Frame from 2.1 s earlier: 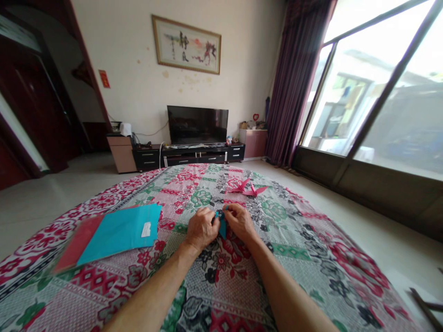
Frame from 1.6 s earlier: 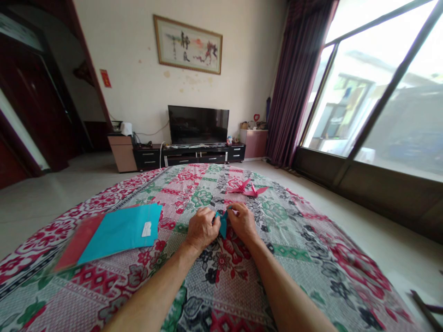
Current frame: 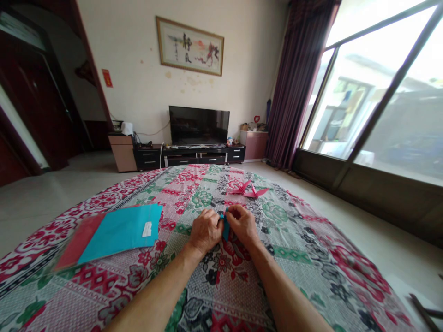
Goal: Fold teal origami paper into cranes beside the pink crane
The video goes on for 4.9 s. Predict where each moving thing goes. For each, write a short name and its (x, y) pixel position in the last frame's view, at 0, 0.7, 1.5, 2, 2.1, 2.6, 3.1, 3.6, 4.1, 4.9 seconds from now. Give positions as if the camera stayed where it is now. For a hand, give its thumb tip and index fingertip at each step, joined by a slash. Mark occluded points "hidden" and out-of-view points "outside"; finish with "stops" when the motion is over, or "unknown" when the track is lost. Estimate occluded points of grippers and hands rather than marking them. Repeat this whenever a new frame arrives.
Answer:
left hand: (221, 220)/(219, 225) (216, 212)/(219, 211) (217, 218)/(220, 213) (218, 219)/(217, 217) (217, 219)/(216, 217) (217, 218)/(216, 217) (217, 217)/(217, 217) (217, 218)/(218, 211) (215, 218)/(218, 207) (217, 220)/(221, 219)
right hand: (229, 213)/(227, 213) (222, 214)/(223, 215) (218, 215)/(221, 216) (219, 217)/(221, 215) (219, 217)/(221, 215) (221, 217)/(221, 215) (220, 215)/(219, 217) (220, 215)/(221, 211) (221, 216)/(221, 213) (223, 218)/(219, 217)

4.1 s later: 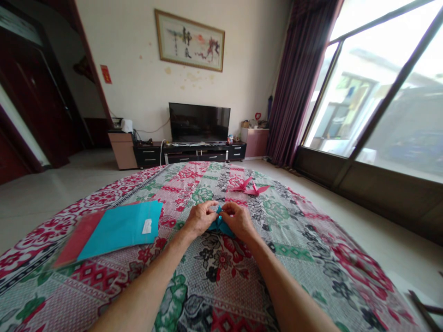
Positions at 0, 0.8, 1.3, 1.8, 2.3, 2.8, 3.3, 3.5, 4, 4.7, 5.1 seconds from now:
teal origami crane: (219, 222) (220, 224) (220, 224) (221, 224) (221, 221) (221, 224) (219, 226) (218, 227) (218, 227) (238, 208) (265, 202)
left hand: (216, 215)/(218, 205) (218, 217)/(222, 216) (217, 217)/(218, 223) (217, 216)/(215, 226) (218, 218)/(220, 216) (216, 224)/(218, 224) (210, 219)/(213, 218) (208, 218)/(205, 221) (207, 222)/(195, 229) (228, 210)/(222, 214) (256, 203)/(254, 207)
right hand: (222, 214)/(221, 210) (223, 215)/(219, 214) (223, 215)/(219, 219) (224, 214)/(220, 220) (226, 217)/(221, 217) (225, 223)/(222, 219) (233, 221)/(226, 219) (235, 225)/(235, 231) (231, 231)/(238, 237) (252, 202)/(249, 212) (274, 203)/(272, 201)

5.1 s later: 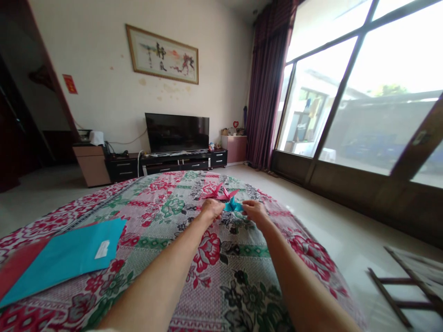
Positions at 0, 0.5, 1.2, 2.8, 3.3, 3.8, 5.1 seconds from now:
packet of teal and red paper: (61, 256) (61, 256) (61, 256) (77, 250) (61, 254) stops
left hand: (225, 208)/(224, 212) (228, 204)/(227, 207) (226, 199)/(224, 204) (90, 233)/(77, 231) (146, 223)/(152, 219) unknown
right hand: (242, 206)/(241, 204) (246, 200)/(245, 197) (248, 200)/(248, 198) (122, 249)/(124, 229) (170, 228)/(166, 222) (244, 196)/(239, 196) (245, 188)/(240, 194)

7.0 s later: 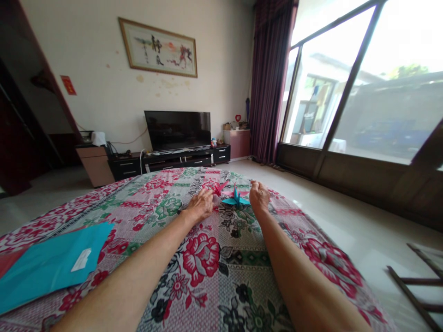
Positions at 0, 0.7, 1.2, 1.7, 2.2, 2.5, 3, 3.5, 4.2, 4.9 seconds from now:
packet of teal and red paper: (43, 262) (43, 262) (43, 262) (43, 262) (43, 262) (43, 262) (43, 262) (43, 262) (48, 263) (63, 259)
left hand: (212, 204)/(215, 200) (216, 202)/(219, 200) (214, 203)/(216, 201) (215, 202)/(217, 200) (214, 202)/(216, 200) (214, 201)/(216, 201) (190, 198)/(192, 201) (68, 234)/(82, 228) (59, 248)/(48, 247) (74, 246)/(74, 237)
right hand: (257, 183)/(250, 182) (256, 184)/(249, 184) (250, 185)/(244, 187) (246, 184)/(239, 187) (247, 184)/(240, 186) (249, 183)/(241, 185) (240, 173)/(233, 172) (127, 245)/(117, 251) (84, 249)/(102, 235) (111, 235)/(121, 221)

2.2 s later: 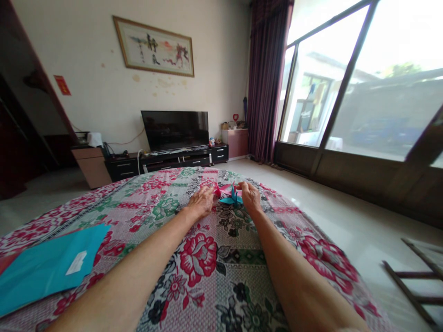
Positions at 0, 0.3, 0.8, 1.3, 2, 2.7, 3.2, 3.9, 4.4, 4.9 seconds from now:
packet of teal and red paper: (40, 265) (40, 265) (40, 265) (40, 265) (42, 267) (56, 262) (46, 263) (51, 261) (59, 259) (12, 279)
teal square paper sheet: hidden hidden hidden hidden hidden hidden hidden hidden (118, 231) (140, 221)
left hand: (212, 201)/(214, 200) (211, 201)/(214, 200) (187, 198)/(189, 201) (63, 237)/(77, 230) (53, 252)/(43, 251) (69, 249)/(69, 240) (76, 247)/(74, 239) (75, 249)/(74, 241) (73, 251)/(71, 243) (107, 264)/(107, 235)
right hand: (244, 183)/(237, 185) (246, 182)/(239, 184) (237, 172)/(230, 171) (124, 246)/(113, 253) (79, 251)/(98, 237) (107, 236)/(117, 223) (106, 233)/(105, 235) (102, 239)/(111, 237) (114, 237)/(118, 235) (153, 219)/(158, 212)

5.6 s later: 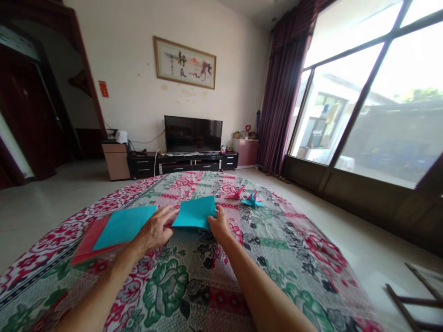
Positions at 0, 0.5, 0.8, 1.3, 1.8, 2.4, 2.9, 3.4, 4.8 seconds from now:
teal square paper sheet: (199, 215) (211, 219) (215, 227) (209, 230) (208, 231) (206, 216) (208, 219) (208, 223) (207, 225)
left hand: (166, 228)/(178, 211) (200, 230)/(211, 223) (199, 234)/(214, 229) (187, 233)/(204, 229) (190, 231)/(204, 227) (197, 217)/(197, 220) (197, 210)/(197, 216) (198, 214)/(196, 217) (195, 213)/(195, 209)

